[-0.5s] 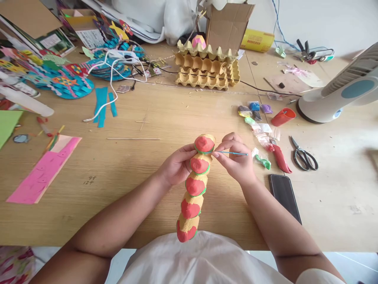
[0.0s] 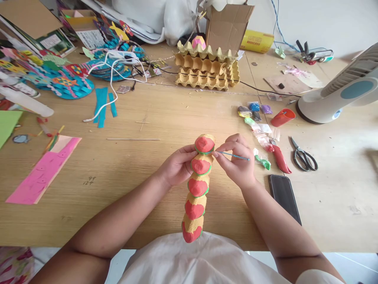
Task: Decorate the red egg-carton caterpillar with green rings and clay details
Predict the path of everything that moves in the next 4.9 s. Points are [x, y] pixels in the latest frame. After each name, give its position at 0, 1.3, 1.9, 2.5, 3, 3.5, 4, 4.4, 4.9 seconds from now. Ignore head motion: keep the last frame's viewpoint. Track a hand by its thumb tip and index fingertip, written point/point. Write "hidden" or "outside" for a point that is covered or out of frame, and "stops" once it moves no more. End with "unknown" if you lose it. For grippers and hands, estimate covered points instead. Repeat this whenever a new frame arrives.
red and yellow egg-carton caterpillar: [198, 187] [196, 188] [195, 189] [194, 189] [199, 182] [201, 179] [204, 182] [205, 188] [203, 187]
thin blue sculpting tool: [233, 155] [233, 154] [234, 151] [236, 151] [241, 137] [223, 151] [227, 152] stops
right hand: [214, 150]/[216, 153] [212, 155]/[217, 155] [213, 154]/[218, 153] [215, 153]/[220, 154] [232, 134]/[229, 135] [211, 150]/[209, 148] [212, 153]/[212, 150] [212, 157]/[211, 153] [212, 157]/[211, 153]

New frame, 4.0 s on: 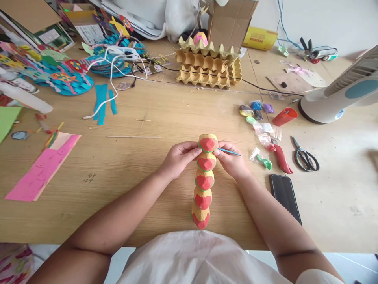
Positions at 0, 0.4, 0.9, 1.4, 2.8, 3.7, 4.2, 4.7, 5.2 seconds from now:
left hand: [202, 149]/[205, 146] [203, 150]/[206, 153] [200, 148]/[204, 152] [199, 146]/[204, 149] [202, 149]/[205, 146] [203, 151]/[200, 152] [203, 152]/[205, 150] stops

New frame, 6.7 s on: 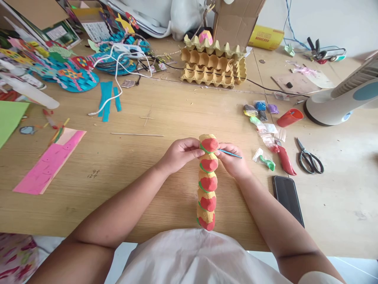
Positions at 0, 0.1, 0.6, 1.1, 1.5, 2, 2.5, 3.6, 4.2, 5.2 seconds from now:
red and yellow egg-carton caterpillar: [208, 183] [207, 181] [201, 176] [200, 175] [202, 174] [204, 176] [204, 177] [204, 178] stops
thin blue sculpting tool: [230, 153] [230, 153] [231, 151] [233, 148] [233, 144] [234, 153] [233, 151] [235, 155] [236, 158] [238, 154]
left hand: [205, 151]/[205, 151] [204, 150]/[207, 148] [200, 141]/[209, 145] [201, 144]/[206, 143] [201, 143]/[204, 142] [203, 144]/[206, 143] stops
right hand: [214, 152]/[213, 149] [214, 152]/[213, 149] [215, 149]/[214, 147] [219, 144]/[214, 142] [219, 145]/[220, 145] [214, 148]/[216, 150] [215, 148]/[219, 151] [215, 149]/[220, 154] [216, 150]/[221, 155] [218, 150]/[224, 154]

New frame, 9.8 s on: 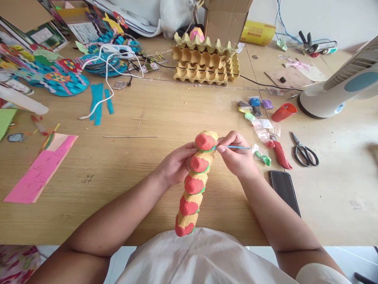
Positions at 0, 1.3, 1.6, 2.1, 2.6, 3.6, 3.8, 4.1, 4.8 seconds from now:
red and yellow egg-carton caterpillar: [195, 184] [195, 179] [198, 177] [200, 179] [202, 179] [202, 179] [202, 179] [199, 174] [200, 174]
thin blue sculpting tool: [234, 147] [241, 139] [232, 148] [231, 151] [230, 152] [231, 153] [231, 153] [246, 140] [230, 140]
left hand: [201, 148]/[203, 147] [198, 143]/[198, 145] [198, 144]/[202, 143] [199, 146]/[204, 144] [199, 146]/[204, 144] [200, 147]/[204, 144] [200, 147]/[203, 144] [197, 143]/[199, 141] [196, 143]/[199, 141]
right hand: [218, 147]/[224, 148] [223, 133]/[218, 136] [216, 141]/[211, 142] [215, 142]/[214, 146] [213, 145]/[212, 146] [209, 150]/[212, 152] [209, 150]/[212, 150] [229, 128]/[225, 133] [216, 141]/[221, 141]

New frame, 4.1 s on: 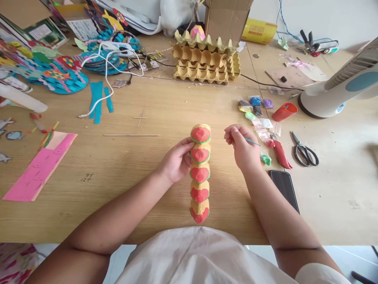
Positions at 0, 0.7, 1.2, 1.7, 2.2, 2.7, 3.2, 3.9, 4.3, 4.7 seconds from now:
thin blue sculpting tool: [247, 140] [230, 140] [229, 147] [228, 144] [228, 145] [229, 145] [227, 150] [231, 152] [231, 142] [232, 145]
right hand: [230, 127]/[225, 132] [217, 141]/[222, 140] [210, 147]/[216, 148] [208, 144]/[211, 145] [209, 144]/[216, 145] [209, 145]/[216, 146] [208, 149]/[215, 149] [214, 150]/[213, 150] [213, 144]/[215, 145] [215, 143]/[216, 144]

